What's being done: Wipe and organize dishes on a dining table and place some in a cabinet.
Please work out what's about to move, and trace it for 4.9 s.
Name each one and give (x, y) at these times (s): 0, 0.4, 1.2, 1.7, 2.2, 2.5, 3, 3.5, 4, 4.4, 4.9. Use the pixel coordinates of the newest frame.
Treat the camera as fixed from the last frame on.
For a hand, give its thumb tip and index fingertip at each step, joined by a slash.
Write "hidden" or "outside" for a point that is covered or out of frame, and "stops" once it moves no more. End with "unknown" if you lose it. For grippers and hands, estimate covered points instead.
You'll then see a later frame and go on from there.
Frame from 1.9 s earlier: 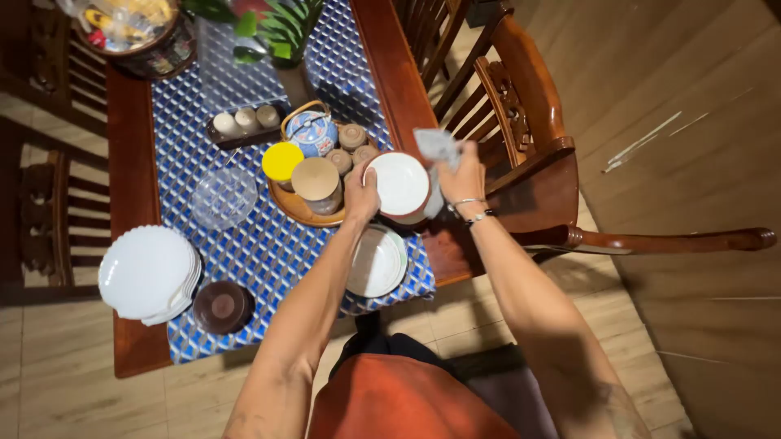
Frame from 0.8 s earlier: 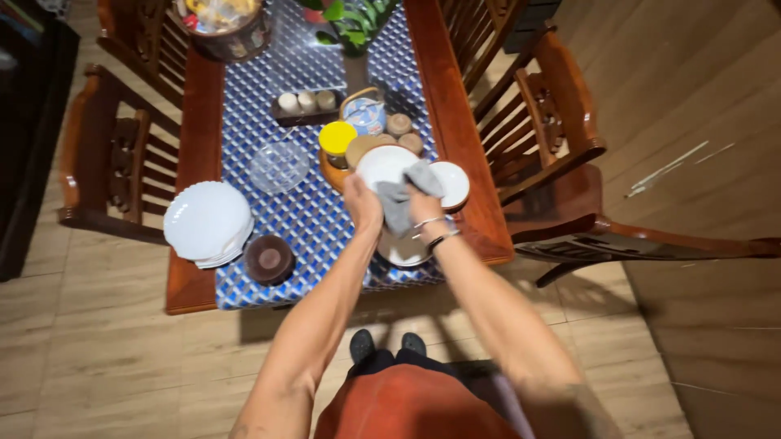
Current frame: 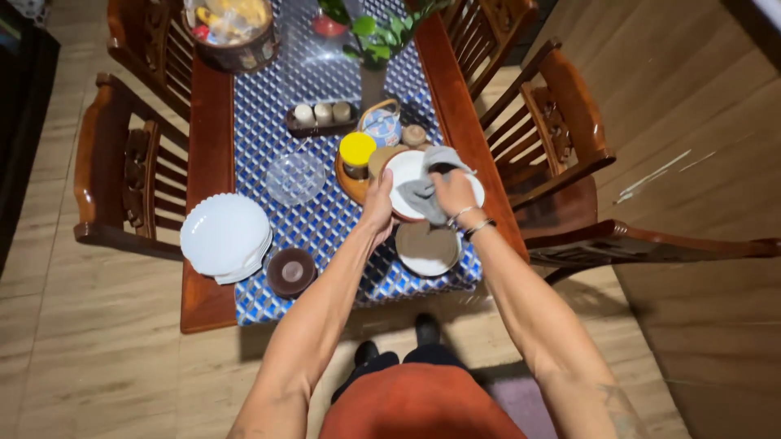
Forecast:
gray cloth: (430, 187) (400, 191) (422, 165) (433, 158) (421, 167) (403, 168) (431, 170) (440, 179) (438, 177) (434, 152) (392, 184)
shallow white bowl with brown rim: (411, 185) (383, 183) (404, 171) (411, 171) (420, 185) (398, 177) (414, 164) (426, 187) (423, 188) (412, 172) (392, 207)
left hand: (387, 170)/(403, 165) (345, 167)/(371, 162) (363, 153)/(380, 146) (378, 149)/(394, 147) (393, 157)/(409, 163) (365, 156)/(381, 153) (400, 157)/(394, 157) (419, 161)/(413, 154) (412, 169)/(414, 160) (390, 152)/(393, 152) (369, 182)/(377, 181)
right hand: (427, 179)/(427, 181) (409, 207)/(395, 193) (405, 193)/(393, 178) (407, 177)/(402, 165) (419, 169)/(416, 147) (409, 186)/(402, 164) (428, 150)/(425, 152) (435, 163)/(430, 157) (429, 156)/(427, 149) (432, 150)/(433, 143) (414, 201)/(401, 178)

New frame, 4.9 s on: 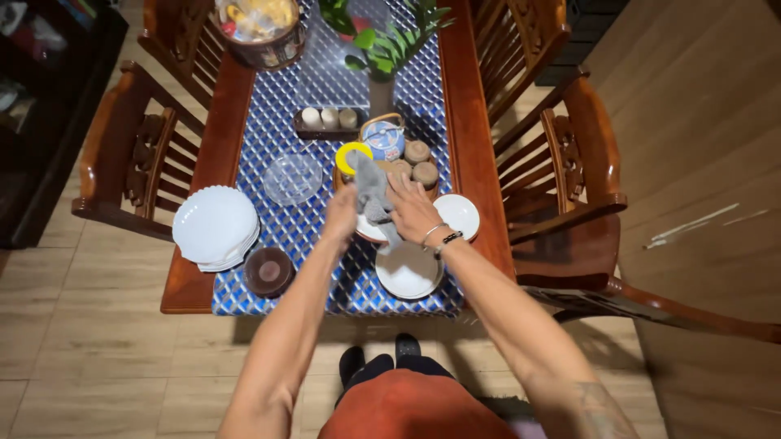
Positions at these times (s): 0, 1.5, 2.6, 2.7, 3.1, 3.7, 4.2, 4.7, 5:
gray cloth: (372, 195) (423, 222) (475, 182) (475, 178) (468, 140) (317, 202) (322, 203) (355, 186) (331, 197)
shallow white bowl with brown rim: (376, 217) (335, 238) stops
shallow white bowl with brown rim: (455, 218) (455, 218) (516, 155) (511, 157) (385, 172) (201, 221) (241, 211) (269, 206) (285, 204)
left hand: (354, 189)/(364, 189) (400, 218)/(398, 217) (460, 177)/(445, 177) (458, 170)/(448, 178) (367, 164)/(376, 162) (270, 180)/(294, 174) (275, 176)/(301, 171) (295, 175)/(320, 169) (296, 176)/(321, 175)
right hand: (391, 216)/(382, 190) (430, 214)/(428, 207) (497, 190)/(503, 184) (497, 180)/(501, 174) (464, 168)/(463, 168) (322, 231)/(321, 223) (316, 230)/(303, 211) (324, 201)/(311, 171) (345, 206)/(336, 182)

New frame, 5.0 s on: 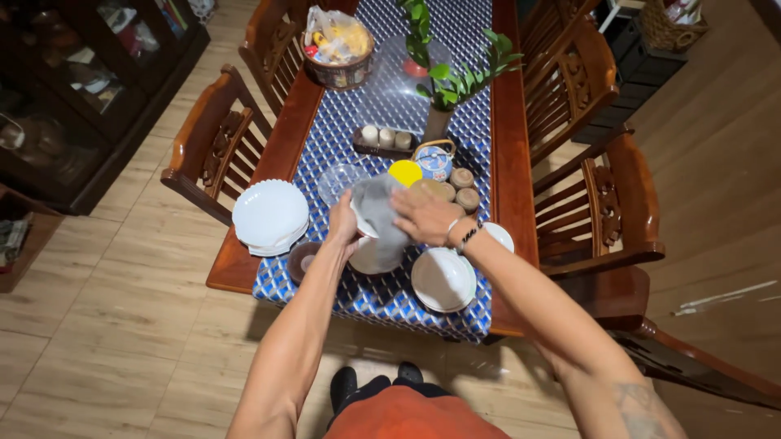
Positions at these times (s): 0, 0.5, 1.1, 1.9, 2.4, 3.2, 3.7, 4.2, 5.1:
gray cloth: (379, 215) (387, 200) (371, 191) (374, 210) (410, 217) (417, 219) (380, 254) (369, 261) (446, 251)
shallow white bowl with brown rim: (370, 210) hidden hidden (360, 216) (394, 226) (392, 219) (348, 243) (350, 250) (363, 250)
left hand: (348, 190)/(370, 194) (325, 181)/(355, 187) (309, 174)/(346, 182) (334, 185)/(353, 189) (378, 203)/(381, 205) (381, 208)/(381, 206) (337, 248)/(332, 251) (344, 258)/(332, 254) (433, 238)/(430, 233)
right hand: (392, 225)/(386, 202) (358, 233)/(351, 205) (339, 210)/(330, 186) (363, 191)/(367, 187) (405, 195)/(402, 191) (402, 200)/(399, 197) (379, 231)/(382, 230) (369, 241)/(367, 238) (462, 229)/(462, 231)

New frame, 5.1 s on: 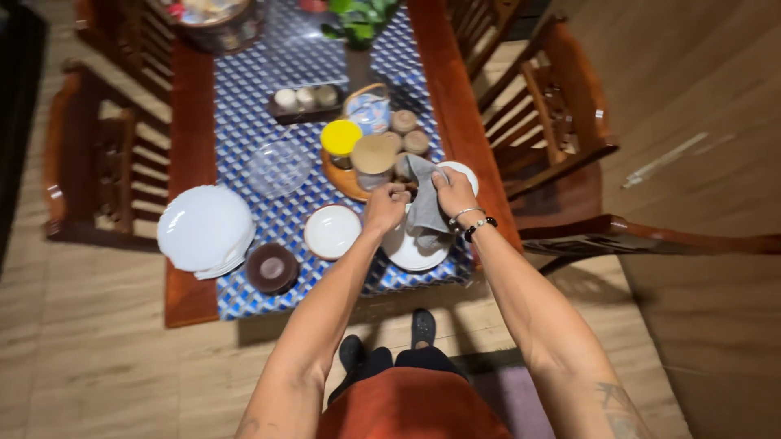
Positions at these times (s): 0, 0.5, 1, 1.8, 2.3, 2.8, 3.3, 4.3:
gray cloth: (425, 201) (480, 188) (471, 186) (447, 155) (330, 180) (303, 190) (324, 174) (310, 173)
shallow white bowl with brown rim: (458, 182) (458, 182) (458, 182) (426, 144) (318, 182) (299, 177) stops
left hand: (407, 193)/(403, 188) (451, 174)/(438, 176) (445, 174)/(434, 178) (398, 142)/(399, 147) (287, 169)/(308, 155) (250, 175)/(289, 172) (267, 168)/(300, 160) (252, 170)/(284, 161)
right hand: (434, 174)/(434, 176) (491, 154)/(490, 156) (484, 161)/(485, 161) (465, 126)/(467, 126) (335, 168)/(336, 170) (306, 220)/(289, 202) (304, 198)/(284, 172) (324, 204)/(302, 192)

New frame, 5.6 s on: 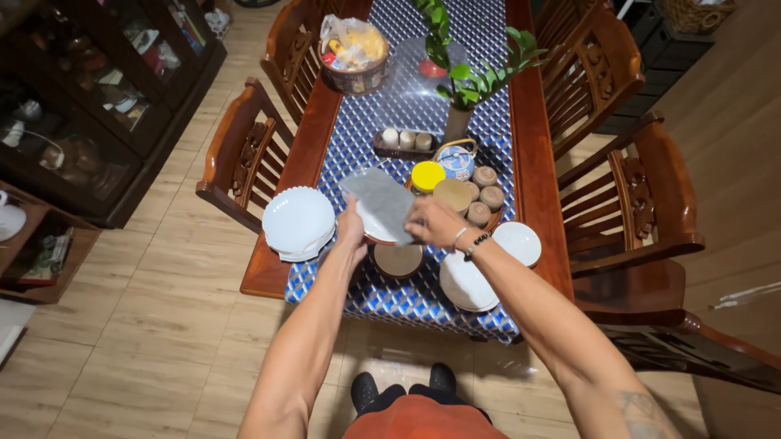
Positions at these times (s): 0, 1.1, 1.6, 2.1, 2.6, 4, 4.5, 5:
gray cloth: (382, 204) (424, 225) (419, 218) (427, 228) (430, 233) (426, 246) (411, 262) (433, 253)
shallow white bowl with brown rim: (381, 216) (408, 231) (407, 201) (409, 219) (414, 222) (398, 251) (386, 257) (383, 258)
left hand: (350, 196)/(373, 197) (400, 215)/(403, 205) (385, 201)/(383, 195) (401, 203)/(401, 194) (400, 206)/(405, 201) (381, 253)/(371, 249) (376, 265)/(361, 265) (409, 247)/(412, 246)
right hand: (409, 229)/(408, 227) (416, 207)/(415, 200) (432, 192)/(441, 186) (422, 197)/(426, 194) (426, 201)/(425, 199) (425, 230)/(427, 229) (412, 248)/(410, 243) (443, 233)/(441, 228)

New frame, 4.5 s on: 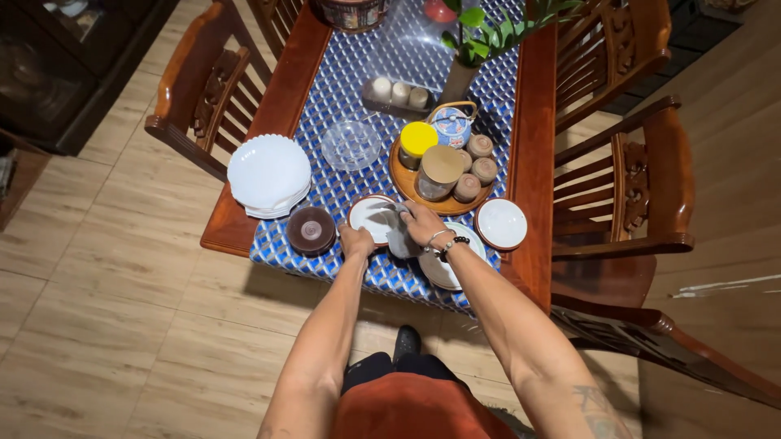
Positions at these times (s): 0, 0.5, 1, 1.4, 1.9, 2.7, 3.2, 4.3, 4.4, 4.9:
gray cloth: (399, 229) (422, 221) (503, 238) (498, 240) (518, 226) (479, 162) (416, 190) (382, 167) (388, 174) (377, 199)
shallow white bowl with brown rim: (500, 223) (500, 223) (500, 223) (500, 223) (523, 200) (445, 177) (398, 191) (382, 183) (374, 177) hidden
left hand: (362, 228)/(346, 226) (398, 213)/(401, 212) (482, 212)/(471, 207) (476, 213)/(469, 215) (506, 192)/(492, 191) (426, 154)/(435, 154) (380, 168)/(392, 163) (353, 154)/(373, 154) (347, 157)/(365, 157) (347, 158)/(377, 159)
right hand: (402, 214)/(399, 209) (436, 201)/(434, 196) (538, 211)/(538, 213) (518, 225)/(521, 221) (548, 206)/(547, 210) (492, 161)/(486, 159) (421, 176)/(428, 166) (399, 177)/(400, 152) (387, 193)/(385, 166) (378, 193)/(380, 160)

